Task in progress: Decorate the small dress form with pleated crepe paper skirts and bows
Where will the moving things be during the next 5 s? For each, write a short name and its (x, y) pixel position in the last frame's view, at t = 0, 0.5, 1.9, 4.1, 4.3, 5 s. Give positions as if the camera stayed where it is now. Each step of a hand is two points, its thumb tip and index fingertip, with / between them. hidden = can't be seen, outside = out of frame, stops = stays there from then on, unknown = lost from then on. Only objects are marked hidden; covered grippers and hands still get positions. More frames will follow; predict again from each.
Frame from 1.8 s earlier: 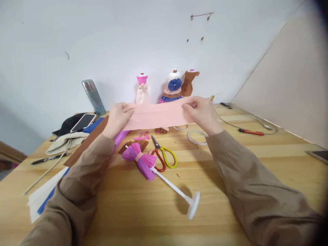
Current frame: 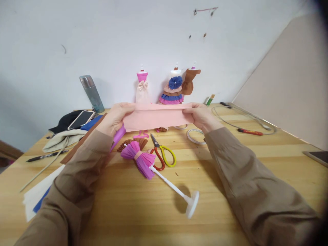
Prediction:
light pink crepe paper strip: (156, 118) (156, 119) (155, 123) (154, 114) (143, 107) (153, 112)
left hand: (138, 110)/(139, 106) (135, 111)/(136, 106) (146, 118)/(144, 113) (150, 110)/(148, 115) (138, 104)/(137, 105) unknown
right hand: (182, 112)/(185, 108) (179, 108)/(183, 107) (173, 107)/(177, 111) (164, 117)/(161, 119) (160, 127)/(156, 123) (177, 112)/(170, 103)

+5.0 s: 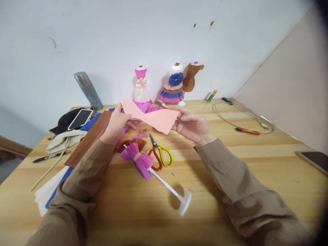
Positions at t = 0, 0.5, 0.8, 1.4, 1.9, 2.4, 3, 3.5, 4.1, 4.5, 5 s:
light pink crepe paper strip: (151, 118) (151, 114) (159, 117) (156, 120) (155, 125) (140, 125) (125, 114) (121, 107) (118, 105) (107, 96) (113, 100)
dress form with purple pleated dress: (148, 167) (148, 167) (148, 167) (148, 167) (148, 167) (148, 167) (148, 167) (148, 167) (156, 173) (150, 141) (137, 161)
right hand: (175, 119)/(169, 109) (173, 110)/(174, 116) (174, 110)/(177, 115) (172, 117)/(170, 113) (174, 118)/(171, 115) (172, 116)/(172, 119) (190, 137)/(195, 139) (165, 155)/(177, 155) (167, 174)/(174, 180) (149, 149)/(163, 157) (139, 168)/(147, 167)

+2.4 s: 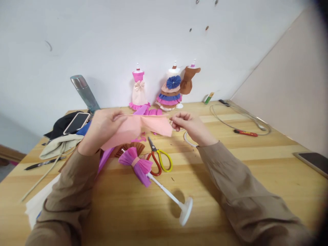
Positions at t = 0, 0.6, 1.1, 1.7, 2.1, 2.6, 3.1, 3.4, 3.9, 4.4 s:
light pink crepe paper strip: (138, 128) (122, 118) (118, 110) (115, 109) (103, 100) (110, 104) (118, 111) (123, 121) (119, 118) (118, 116)
dress form with purple pleated dress: (147, 173) (147, 173) (147, 173) (155, 180) (147, 146) (135, 166) (135, 166) stops
left hand: (126, 117)/(124, 123) (111, 109)/(109, 115) (102, 105)/(101, 110) (97, 104)/(97, 110) (77, 99)/(81, 105) (85, 101)/(86, 107) (96, 104)/(95, 110) (103, 109)/(101, 116) (100, 108)/(100, 113) (100, 105)/(99, 112)
right hand: (170, 119)/(171, 122) (189, 140)/(194, 142) (165, 159)/(176, 159) (166, 180)/(174, 186) (148, 154)/(162, 162) (137, 173)/(146, 172) (139, 168)/(148, 169) (164, 129)/(175, 138) (189, 90)/(194, 87) unknown

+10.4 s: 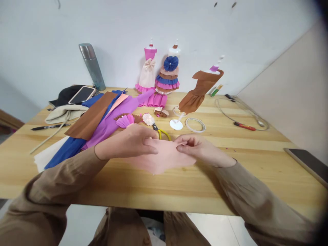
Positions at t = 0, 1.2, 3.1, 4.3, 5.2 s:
light pink crepe paper strip: (162, 156) (168, 204) (151, 100) (158, 171) (153, 165)
white tape roll: (195, 125) (195, 125) (195, 125) (186, 129) (175, 126)
left hand: (152, 147)/(145, 147) (166, 192)/(152, 198) (126, 80)/(126, 79) (151, 148)/(147, 156) (168, 128)/(168, 125)
right hand: (174, 148)/(173, 148) (154, 141)/(153, 144) (200, 117)/(198, 123) (209, 130)/(202, 131) (189, 129)/(187, 128)

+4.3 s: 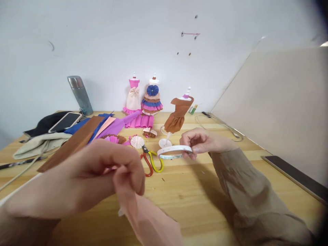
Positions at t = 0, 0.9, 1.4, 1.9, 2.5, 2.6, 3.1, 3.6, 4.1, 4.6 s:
light pink crepe paper strip: (146, 217) (144, 201) (144, 204) (148, 207) (153, 210) (152, 203) (148, 199) (146, 201) (145, 199) (142, 202)
white tape roll: (174, 152) (163, 149) (160, 147) (158, 144) (161, 142) (157, 136) (157, 133) (158, 134) (158, 132) (159, 135)
left hand: (138, 184)/(134, 197) (156, 153)/(157, 149) (160, 152)/(154, 152) unknown
right hand: (194, 152)/(189, 153) (177, 152)/(175, 151) (168, 155)/(163, 153) (165, 143)/(166, 142) (170, 138)/(175, 142) (180, 134)/(186, 138) (175, 139)/(186, 147) (165, 156)/(165, 162) (159, 188)/(150, 196) (164, 154)/(162, 155)

